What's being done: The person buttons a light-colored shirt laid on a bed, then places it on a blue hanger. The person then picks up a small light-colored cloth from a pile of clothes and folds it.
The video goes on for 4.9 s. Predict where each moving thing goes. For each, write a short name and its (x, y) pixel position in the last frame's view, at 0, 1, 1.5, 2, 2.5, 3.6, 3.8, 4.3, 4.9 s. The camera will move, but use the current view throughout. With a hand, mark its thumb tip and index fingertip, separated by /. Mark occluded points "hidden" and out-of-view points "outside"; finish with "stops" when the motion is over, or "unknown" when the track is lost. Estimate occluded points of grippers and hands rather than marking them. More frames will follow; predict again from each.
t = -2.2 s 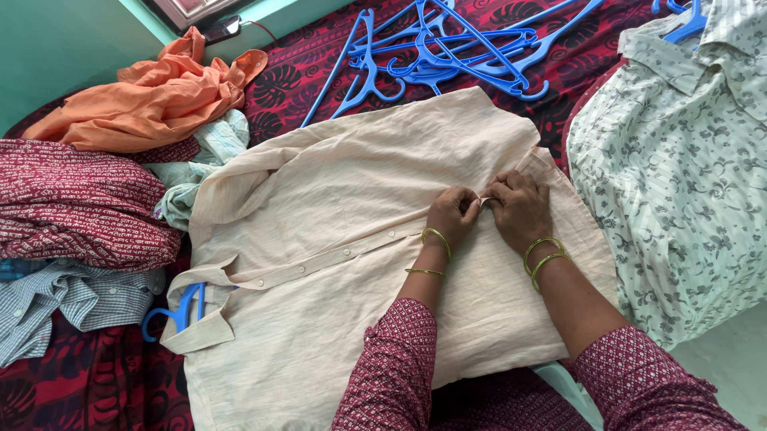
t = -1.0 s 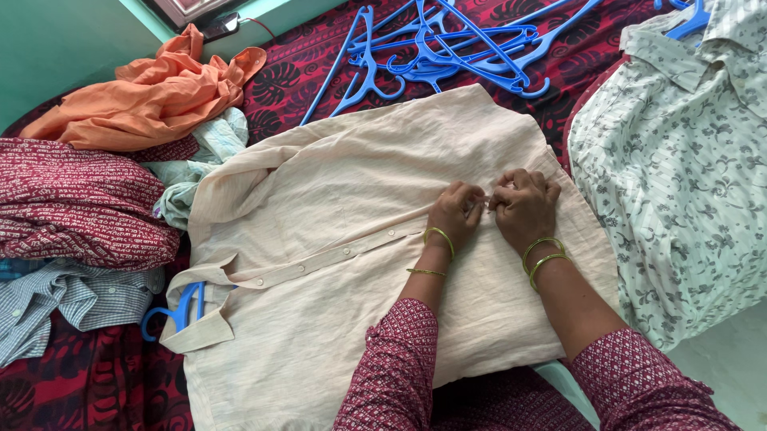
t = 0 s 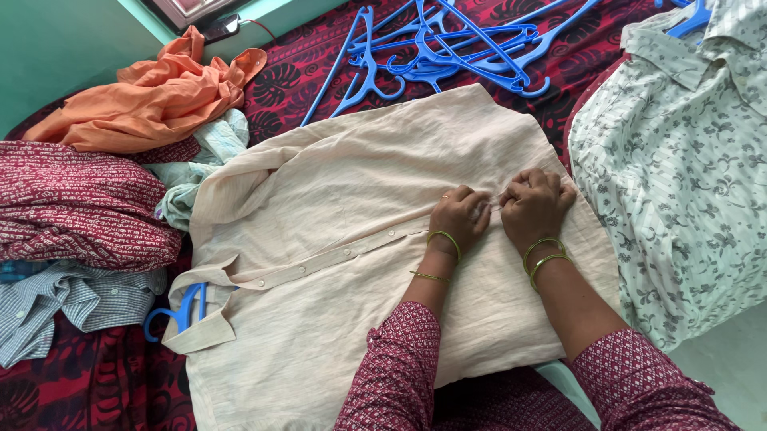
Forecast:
cream button-up shirt: (379, 239) (385, 240) (400, 238) (403, 228) (382, 230) (355, 236) stops
blue plastic hanger: (183, 314) (183, 314) (183, 314) (183, 314) (183, 314) (188, 313) (190, 310) (191, 312) (207, 304)
left hand: (486, 206)/(486, 202) (479, 231)/(474, 205) (383, 289)/(364, 256) (294, 325)/(276, 309) (266, 346)/(253, 340) (273, 333)/(242, 332) (278, 331)/(251, 332) (245, 328)/(226, 324) (255, 328)/(221, 335)
right hand: (510, 195)/(505, 202) (507, 185)/(525, 189) (484, 196)/(490, 182) (361, 282)/(353, 251) (290, 304)/(282, 271) (267, 289)/(256, 289) (254, 280)/(255, 282) (251, 290)/(228, 278) (261, 289)/(235, 265)

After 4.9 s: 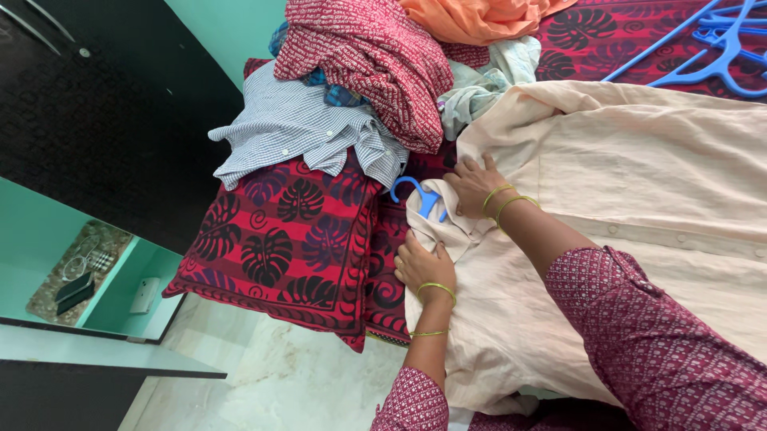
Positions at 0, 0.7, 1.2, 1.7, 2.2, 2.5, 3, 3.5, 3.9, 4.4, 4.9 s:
cream button-up shirt: (605, 225) (664, 232) (686, 244) (660, 297) (750, 330) outside outside outside outside outside hidden
blue plastic hanger: (428, 201) (474, 198) (490, 201) (544, 193) (678, 201) outside outside hidden hidden hidden hidden
left hand: (440, 245)/(408, 233) (449, 240)/(440, 239) (465, 238)/(456, 231) (489, 226)/(477, 216) (568, 226)/(556, 210) (625, 230)/(609, 213) outside outside outside unknown
right hand: (459, 214)/(448, 179) (497, 200)/(501, 181) (503, 211)/(502, 179) (566, 200)/(570, 173) (685, 213)/(721, 178) outside outside outside outside outside unknown

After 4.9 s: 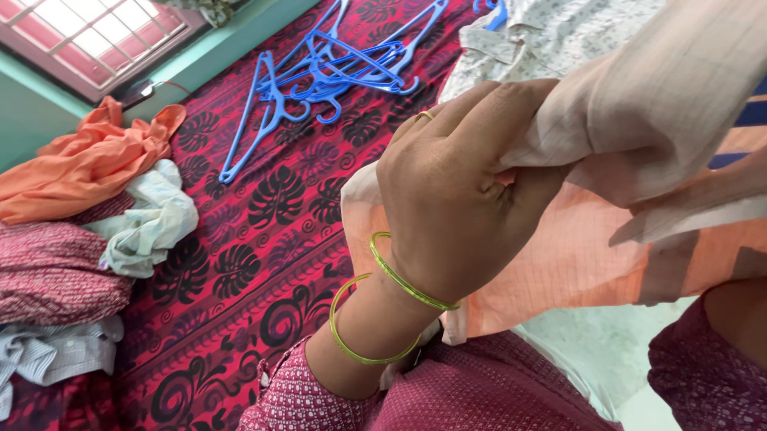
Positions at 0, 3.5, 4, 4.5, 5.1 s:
cream button-up shirt: (599, 239) (548, 246) (544, 239) (552, 223) (577, 178)
left hand: (583, 146)/(554, 111) (493, 117)/(498, 118) (503, 109)/(498, 106) (492, 185)/(483, 158) (476, 291)/(470, 282)

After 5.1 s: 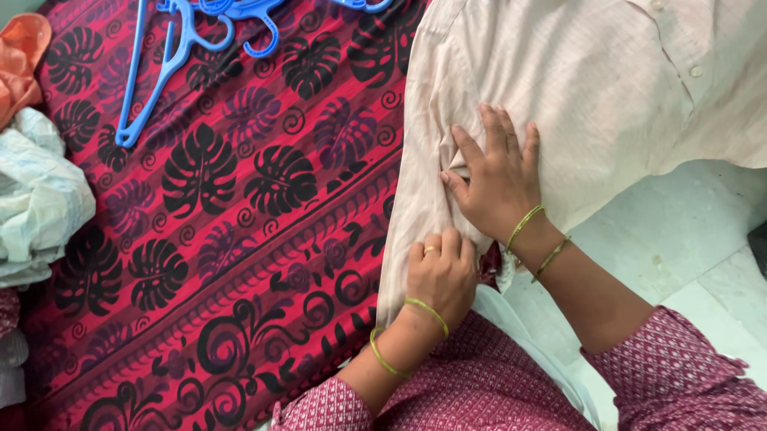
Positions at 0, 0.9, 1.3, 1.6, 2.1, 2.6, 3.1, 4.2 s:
cream button-up shirt: (581, 102) (583, 83) (578, 84) (578, 86) (568, 99) (450, 134) stops
small pale green cloth: (38, 198) (38, 198) (38, 198) (38, 198) (38, 198) (38, 198) (38, 198) (13, 211)
left hand: (469, 261)/(462, 252) (495, 144)/(501, 152) (531, 207)/(512, 180) (499, 199)/(495, 189) (454, 223)/(449, 182) (305, 257)/(281, 223) (194, 288)/(166, 266) (108, 212)/(68, 203)
right hand: (447, 174)/(460, 126) (513, 187)/(529, 110) (569, 156)/(584, 127) (582, 144)/(601, 147) (461, 156)/(470, 144) (316, 243)/(305, 209) (209, 293)/(183, 267) (136, 236)/(107, 210)

